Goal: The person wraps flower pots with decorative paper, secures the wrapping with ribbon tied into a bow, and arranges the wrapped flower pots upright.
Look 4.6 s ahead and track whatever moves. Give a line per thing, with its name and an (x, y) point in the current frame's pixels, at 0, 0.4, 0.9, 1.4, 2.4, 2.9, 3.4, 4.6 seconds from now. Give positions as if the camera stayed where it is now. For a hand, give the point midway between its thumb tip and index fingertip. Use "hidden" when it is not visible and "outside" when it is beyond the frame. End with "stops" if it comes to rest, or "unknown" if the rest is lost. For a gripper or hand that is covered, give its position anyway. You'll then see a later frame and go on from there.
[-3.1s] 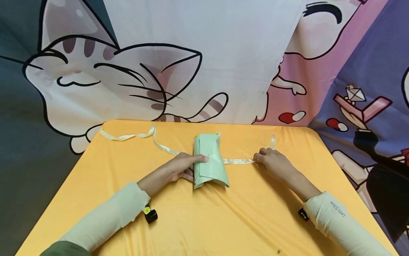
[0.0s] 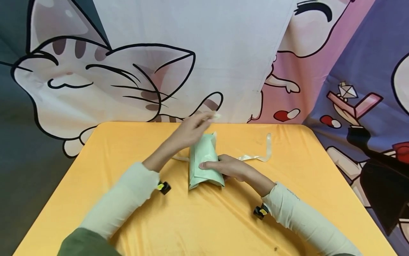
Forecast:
cream satin ribbon: (180, 157) (223, 146) (200, 137) (200, 137) (199, 145) (203, 147) (207, 150) (205, 145)
left hand: (214, 119) (216, 133) (200, 168) stops
right hand: (203, 170) (202, 168) (202, 168) (214, 165) (226, 142) (271, 151) (278, 146) (209, 166)

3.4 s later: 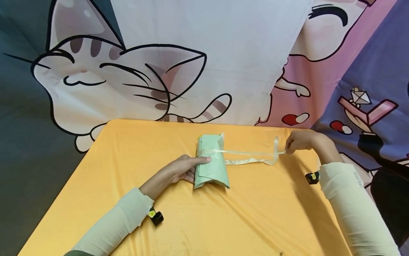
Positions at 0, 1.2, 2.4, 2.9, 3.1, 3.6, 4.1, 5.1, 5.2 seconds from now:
right hand: (286, 150) (216, 167) (230, 165) (282, 156) (288, 158) (278, 145) (199, 129) (212, 170) (211, 170)

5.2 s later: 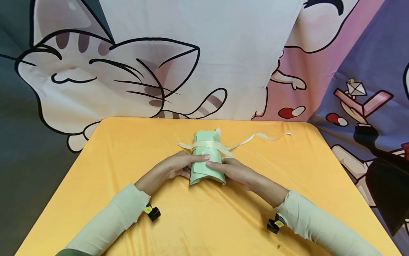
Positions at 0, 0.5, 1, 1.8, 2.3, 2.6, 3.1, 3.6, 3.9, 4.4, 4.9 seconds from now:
left hand: (206, 164) (205, 164) (186, 149) (149, 151) unknown
right hand: (207, 166) (204, 167) (206, 168) (206, 169) (205, 169) (205, 168) (205, 168) (221, 147) (217, 145) (215, 150) (217, 150)

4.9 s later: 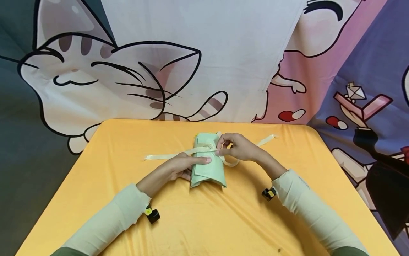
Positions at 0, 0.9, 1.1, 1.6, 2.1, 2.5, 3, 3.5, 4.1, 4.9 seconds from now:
left hand: (207, 166) (206, 165) (206, 165) (205, 165) (206, 165) (205, 164) (205, 164) (205, 164) (205, 165) (195, 155)
right hand: (218, 153) (220, 145) (221, 147) (220, 143) (221, 144) (221, 137) (228, 146) (240, 140) (257, 126) (217, 152)

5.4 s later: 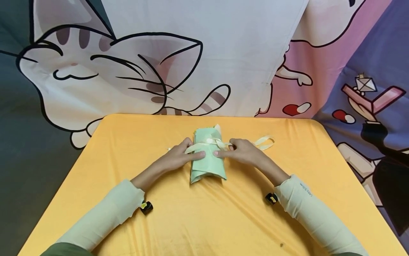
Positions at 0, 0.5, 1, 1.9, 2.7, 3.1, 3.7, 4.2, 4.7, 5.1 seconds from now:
left hand: (195, 152) (182, 151) (175, 152) (173, 157) (194, 148) (198, 140) (203, 138) (202, 141) (202, 144) (202, 145)
right hand: (224, 154) (231, 156) (235, 155) (234, 154) (209, 144) (208, 145) (209, 145) (209, 145) (209, 145) (247, 135)

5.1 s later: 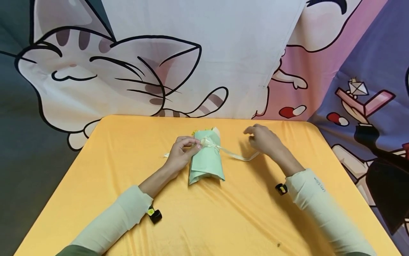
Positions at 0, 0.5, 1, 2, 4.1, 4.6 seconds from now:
cream satin ribbon: (207, 143) (207, 144) (207, 143) (206, 143) (198, 145) (199, 145)
left hand: (200, 146) (200, 146) (200, 146) (200, 145) (164, 131) (179, 135)
right hand: (244, 136) (256, 143) (207, 119) (203, 147) stops

